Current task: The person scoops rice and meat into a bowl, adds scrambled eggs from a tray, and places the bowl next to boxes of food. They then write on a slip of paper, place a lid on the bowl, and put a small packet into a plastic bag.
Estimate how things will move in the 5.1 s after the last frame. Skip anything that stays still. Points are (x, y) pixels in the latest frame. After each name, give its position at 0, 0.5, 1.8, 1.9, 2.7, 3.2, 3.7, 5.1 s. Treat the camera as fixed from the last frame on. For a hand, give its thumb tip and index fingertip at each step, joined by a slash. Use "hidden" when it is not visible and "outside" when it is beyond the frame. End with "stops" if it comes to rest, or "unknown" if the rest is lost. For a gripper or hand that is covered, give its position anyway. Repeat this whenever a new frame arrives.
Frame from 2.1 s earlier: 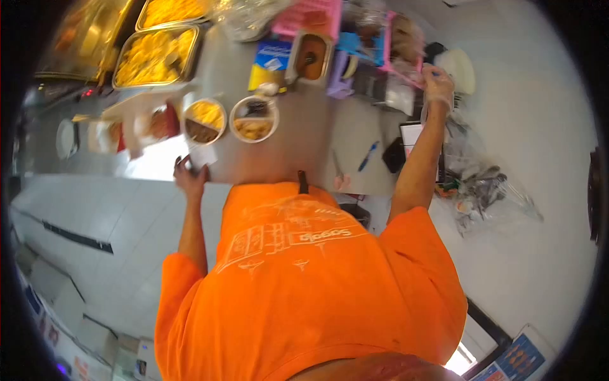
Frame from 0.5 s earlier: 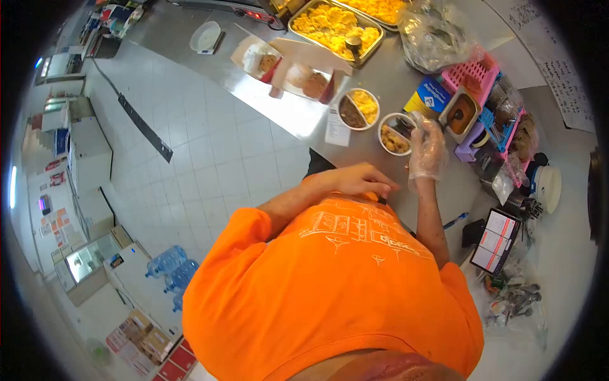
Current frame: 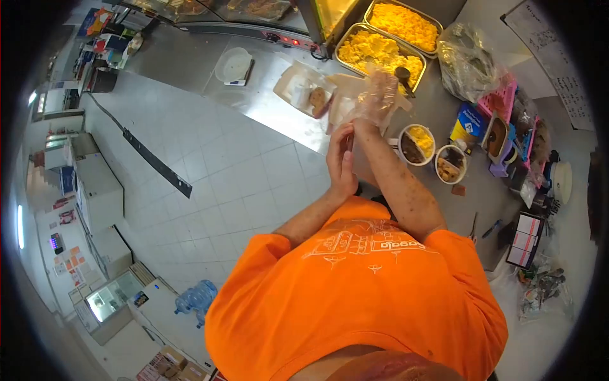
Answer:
white paper slip: (395, 165) (395, 165) (442, 204) (446, 200) (448, 197) (449, 197) (459, 191) (459, 191)
blue pen: (491, 229) (491, 229) (488, 225) (469, 221) (453, 219) (458, 212) (457, 197) (457, 197)
left hand: (346, 150)/(349, 124) (237, 54)/(239, 50) (434, 222)/(438, 206) (439, 216)/(442, 201) (442, 213)/(445, 196) (442, 213)/(445, 197) (419, 178)/(415, 167) (534, 251)/(536, 246)
right hand: (371, 79)/(375, 71) (295, 120)/(291, 111) (492, 219)/(490, 220) (475, 215)/(471, 217) (457, 210)/(455, 217) (459, 208)/(459, 206) (470, 199)/(471, 195) (557, 253)/(558, 253)

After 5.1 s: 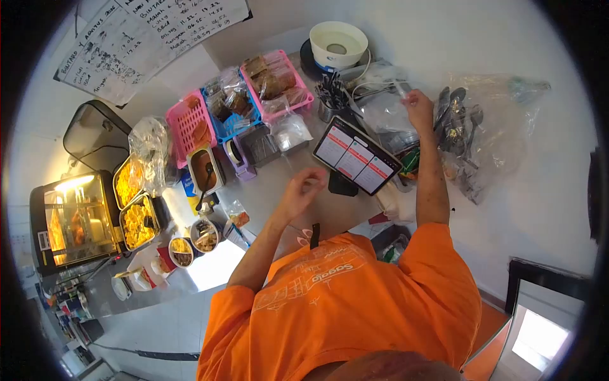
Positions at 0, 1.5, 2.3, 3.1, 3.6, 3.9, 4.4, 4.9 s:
clear round plastic lid: hidden (361, 69) (223, 287) (208, 289) (222, 265) (254, 229) (227, 264) (198, 238)
clear round plastic lid: hidden (387, 105) hidden hidden hidden hidden (292, 205) (292, 205)
left hand: (323, 184)/(322, 175) (367, 81)/(359, 59) (242, 305)/(209, 270) (210, 314)/(198, 295) (214, 271)/(210, 258) (262, 214)/(266, 208) (219, 259)/(219, 249) (193, 250)/(197, 243)
right hand: (403, 99)/(408, 95) (392, 100)/(397, 89) (226, 273)/(220, 268) (211, 303)/(215, 304) (235, 290)/(239, 292) (281, 239)/(279, 247) (227, 272)/(202, 253) (195, 253)/(179, 240)

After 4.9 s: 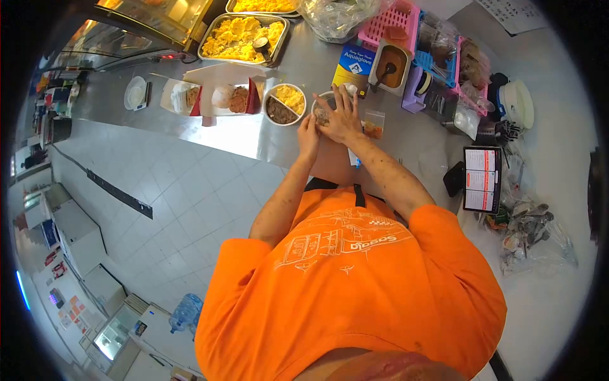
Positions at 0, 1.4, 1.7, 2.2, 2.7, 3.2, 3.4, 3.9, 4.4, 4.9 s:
clear round plastic lid: (329, 110) (340, 119) stops
clear round plastic lid: (433, 170) hidden (439, 164) (442, 158) (470, 175) (466, 174) (465, 173) (470, 181) (468, 177) (454, 163)
left hand: (312, 116)/(317, 113) (362, 130)/(357, 105) (370, 131)/(372, 105) (445, 167)/(432, 138) (465, 202)/(478, 149) (457, 209)/(480, 157) (457, 212)/(482, 159) (457, 191)/(469, 177) (448, 173)/(453, 164) (438, 133)/(450, 150)
right hand: (317, 121)/(316, 95) (423, 99)/(420, 101) (424, 155)/(446, 146) (439, 168)/(439, 157) (470, 200)/(469, 188) (463, 200)/(462, 192) (462, 197)/(460, 191) (461, 190)/(456, 189) (458, 187)/(456, 189) (459, 182)/(457, 188)

